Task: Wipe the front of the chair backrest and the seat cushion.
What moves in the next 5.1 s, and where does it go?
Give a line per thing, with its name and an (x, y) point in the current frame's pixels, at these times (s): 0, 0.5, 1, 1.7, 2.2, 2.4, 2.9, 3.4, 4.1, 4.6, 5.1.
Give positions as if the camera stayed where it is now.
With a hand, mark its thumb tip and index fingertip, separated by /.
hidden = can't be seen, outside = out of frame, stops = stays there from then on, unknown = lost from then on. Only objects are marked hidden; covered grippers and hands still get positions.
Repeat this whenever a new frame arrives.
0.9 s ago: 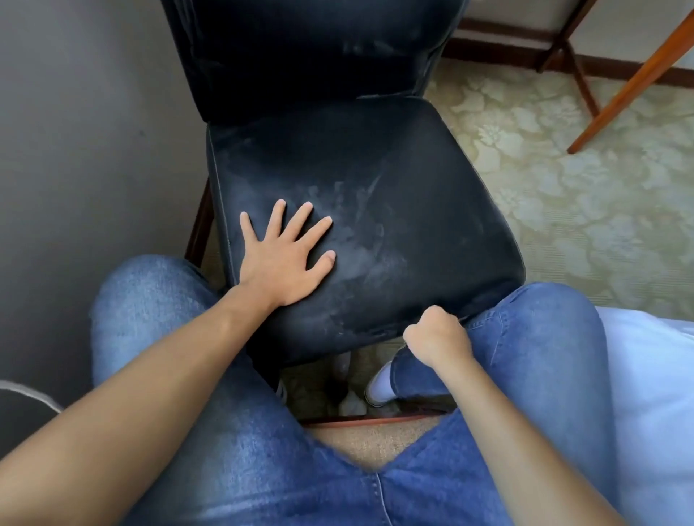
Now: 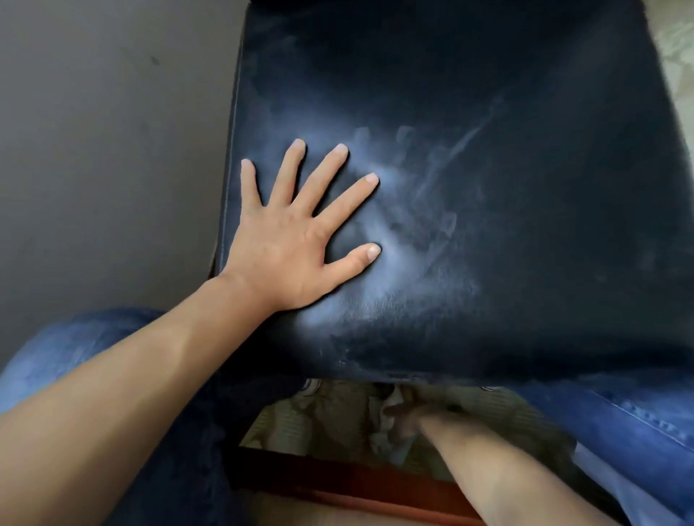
pastel pink and green cleaning cloth: (391, 432) (385, 417) (340, 436) (252, 349) (360, 173) (352, 150) outside (366, 26) outside hidden hidden
left hand: (369, 242)/(363, 174) (371, 240)/(365, 167) (366, 230)/(365, 169) (286, 208)/(295, 173) (281, 201)/(288, 166) (310, 210)/(305, 148) (364, 190)/(350, 112) (344, 180)/(345, 102) (397, 361)/(411, 283) unknown
right hand: (380, 427)/(391, 397) (385, 439)/(383, 411) (316, 362)/(333, 353) (298, 213)/(332, 163) (412, 171)/(421, 124) (386, 177)/(391, 147) outside (393, 97)/(377, 60) (418, 423)/(432, 353) unknown

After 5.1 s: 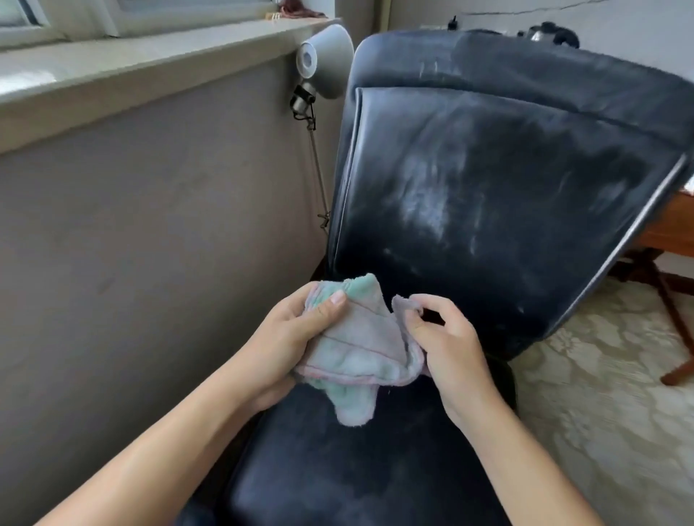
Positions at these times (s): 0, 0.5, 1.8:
pastel pink and green cleaning cloth: (356, 345) (352, 179) outside
left hand: (341, 296)/(350, 301) (345, 113)/(355, 145) outside
right hand: (406, 307)/(400, 300) (352, 147)/(356, 142) outside

